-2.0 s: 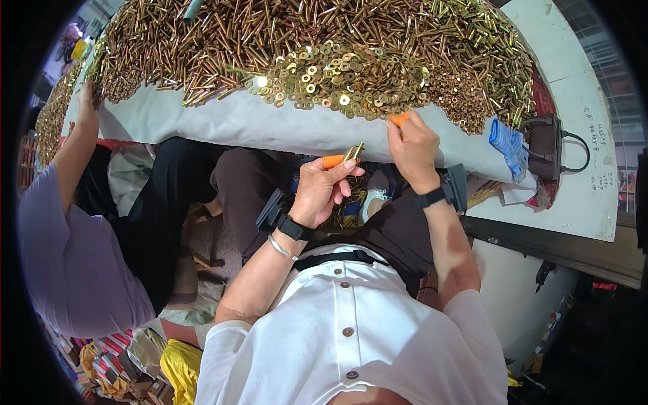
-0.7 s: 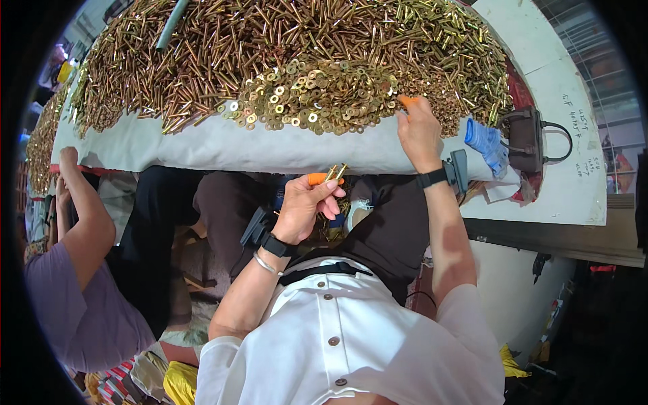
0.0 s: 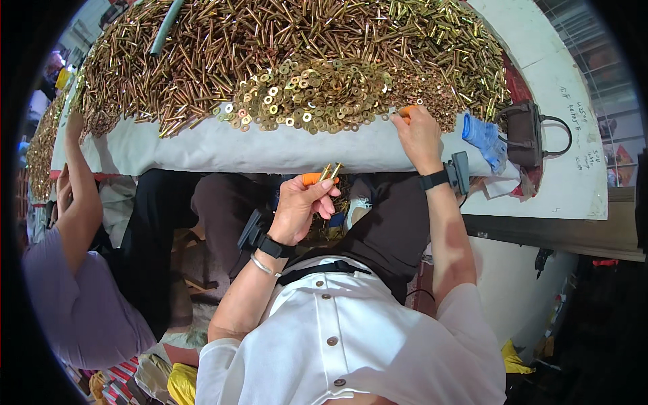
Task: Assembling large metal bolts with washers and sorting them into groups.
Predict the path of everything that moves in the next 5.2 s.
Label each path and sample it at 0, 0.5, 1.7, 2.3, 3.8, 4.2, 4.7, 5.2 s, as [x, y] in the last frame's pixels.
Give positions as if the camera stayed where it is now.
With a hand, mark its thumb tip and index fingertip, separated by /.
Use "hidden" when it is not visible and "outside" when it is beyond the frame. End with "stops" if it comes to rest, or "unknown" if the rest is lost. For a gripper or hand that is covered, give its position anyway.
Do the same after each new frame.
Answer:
brass expansion bolt: [325, 173] [325, 174] [318, 180] hidden [316, 182] [327, 192] [327, 190] [323, 187]
brass expansion bolt: [335, 171] [338, 170] [326, 182] [331, 179] [323, 183] [337, 192] [336, 190] [334, 185]
left hand: [328, 179]/[335, 181] [328, 179]/[333, 180] [322, 188]/[324, 194] [331, 183]/[333, 185] [320, 189]/[322, 189] [328, 197]/[330, 199] [326, 197]/[329, 198] [324, 193]/[327, 194]
right hand: [400, 118]/[404, 114] [353, 159]/[348, 153] [337, 170]/[341, 175] [343, 164]/[347, 174] [340, 168]/[338, 174] [350, 188]/[343, 182] [349, 184]/[342, 182] [357, 165]/[350, 187]

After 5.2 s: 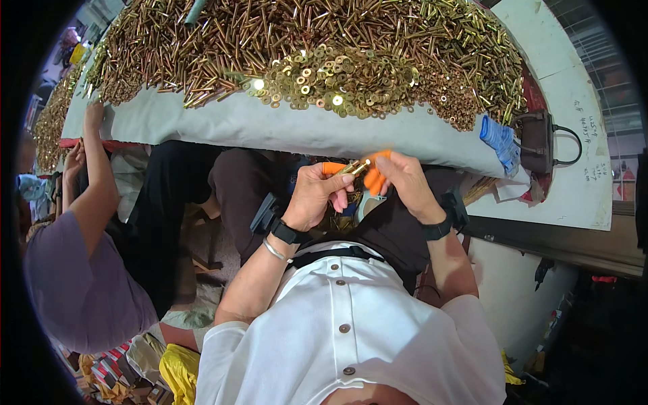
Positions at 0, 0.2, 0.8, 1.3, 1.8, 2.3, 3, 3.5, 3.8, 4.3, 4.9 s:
left hand: [349, 175]/[351, 177] [351, 174]/[353, 177] [352, 176]/[355, 178] [352, 169]/[356, 171] [359, 169]/[363, 173] [361, 171]/[366, 176] [355, 166]/[358, 176] [349, 160]/[355, 169] [353, 165]/[358, 174] [355, 171]/[358, 175] [332, 143]/[335, 142]
right hand: [385, 149]/[375, 172] [394, 153]/[378, 153] [399, 149]/[379, 143] [427, 113]/[434, 109] [375, 160]/[368, 153] [370, 160]/[364, 157] [372, 159]/[368, 173] [386, 144]/[371, 135] [367, 157]/[364, 159] [359, 126]/[364, 136] [346, 41]/[357, 38]

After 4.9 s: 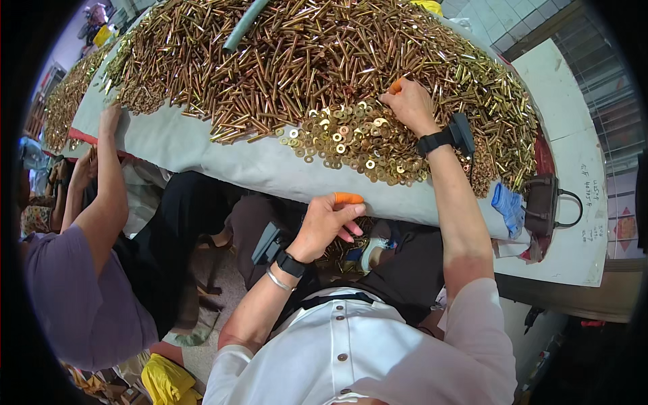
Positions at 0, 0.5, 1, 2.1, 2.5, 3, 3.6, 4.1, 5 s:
bunch of brass bolts: hidden [396, 130] [370, 183] [364, 171] [363, 175] [368, 184] [361, 176] [352, 169] [355, 190]
left hand: [362, 207]/[362, 203] [356, 176]/[362, 179] [358, 183]/[365, 178] [370, 171]/[377, 177] [372, 172]/[382, 181] [373, 177]/[382, 176] [365, 173]/[372, 174] [366, 169]/[368, 168] [357, 181]/[372, 184]
right hand: [384, 97]/[394, 95] [410, 121]/[406, 116] [385, 183]/[384, 174] [447, 110]/[449, 101] [446, 128]/[448, 122] [392, 200]/[394, 186] [429, 97]/[443, 105] [441, 96]/[452, 98] [382, 197]/[373, 184]

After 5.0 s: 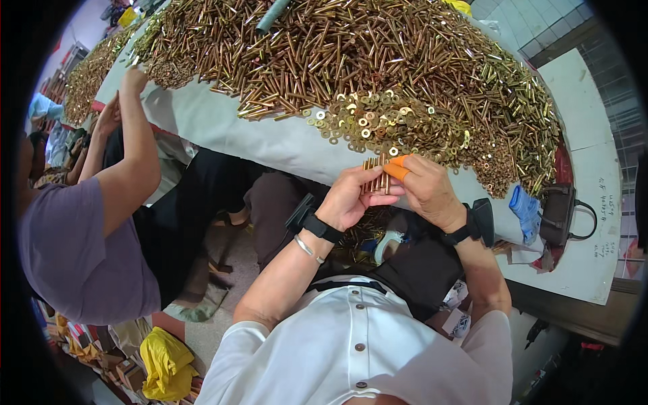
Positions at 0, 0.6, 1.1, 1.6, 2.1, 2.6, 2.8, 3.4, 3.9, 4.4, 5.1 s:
bunch of brass bolts: [375, 175] [373, 177] [381, 182] [397, 191] [399, 197] [394, 194] [396, 195] [393, 189] [400, 200] stops
brass sleeve: hidden hidden hidden hidden hidden hidden hidden [459, 135] [427, 200] [416, 202] [420, 205]
left hand: [377, 166]/[392, 170] [383, 179]/[389, 180] [388, 183]/[393, 186] [405, 196]/[410, 199] [406, 202]/[410, 202] [402, 200]/[404, 201] [404, 201]/[405, 202] [403, 195]/[403, 196] [410, 209]/[410, 207] [407, 204]/[406, 204] [411, 206]/[408, 209]
right hand: [401, 183]/[393, 169] [513, 148]/[513, 148] [512, 101]/[520, 93] [487, 122]/[492, 110] [485, 127]/[486, 121] [480, 128]/[482, 125] [485, 129]/[487, 128] [467, 138]/[466, 134] [440, 186]/[433, 184] [480, 139]/[484, 135] [440, 197]/[436, 190]

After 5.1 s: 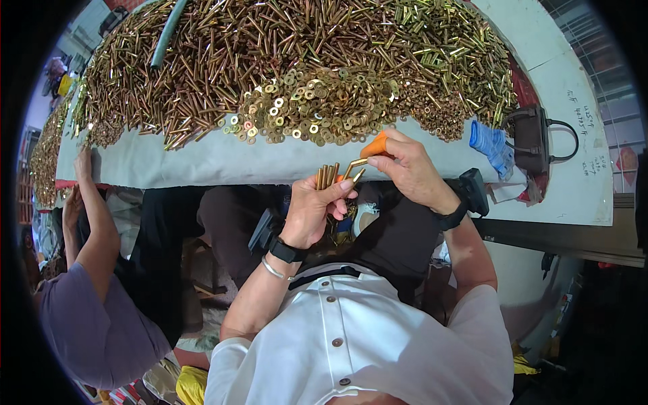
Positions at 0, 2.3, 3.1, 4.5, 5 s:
bunch of brass bolts: [335, 179] [352, 183] [374, 211] [366, 193] [365, 192]
left hand: [347, 181]/[347, 184] [356, 191]/[356, 191] [388, 225]/[385, 220] [373, 197]/[375, 198] [373, 199]/[371, 192]
right hand: [376, 162]/[370, 155] [368, 158]/[363, 156] [377, 209]/[383, 202] [407, 157]/[407, 155] [408, 157]/[409, 156]

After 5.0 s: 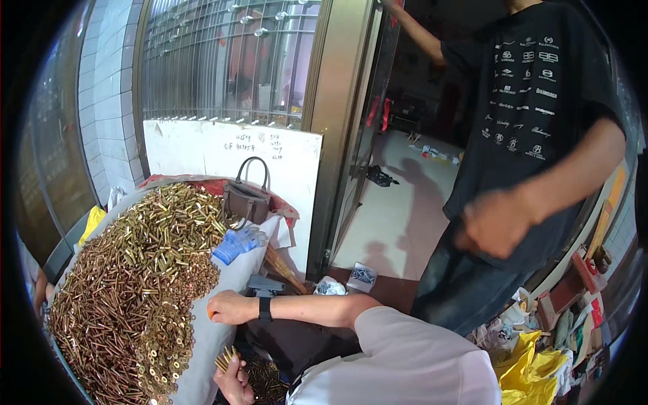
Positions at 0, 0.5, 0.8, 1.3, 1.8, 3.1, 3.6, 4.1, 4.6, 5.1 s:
left hand: [234, 356]/[230, 355] [236, 360]/[232, 358] [238, 355]/[238, 353] [227, 356]/[228, 355] [225, 357]/[226, 357] [239, 354]/[238, 355] [230, 359]/[229, 360] [230, 360]/[230, 363] [240, 360]/[238, 359] [246, 363]/[243, 364]
right hand: [215, 320]/[216, 319] [217, 314]/[218, 313] [223, 284]/[222, 282] [200, 262]/[199, 261] [188, 261]/[185, 258] [221, 350]/[217, 349] [179, 284]/[179, 283] [186, 300]/[183, 299] [213, 352]/[210, 354] [227, 375]/[229, 367]

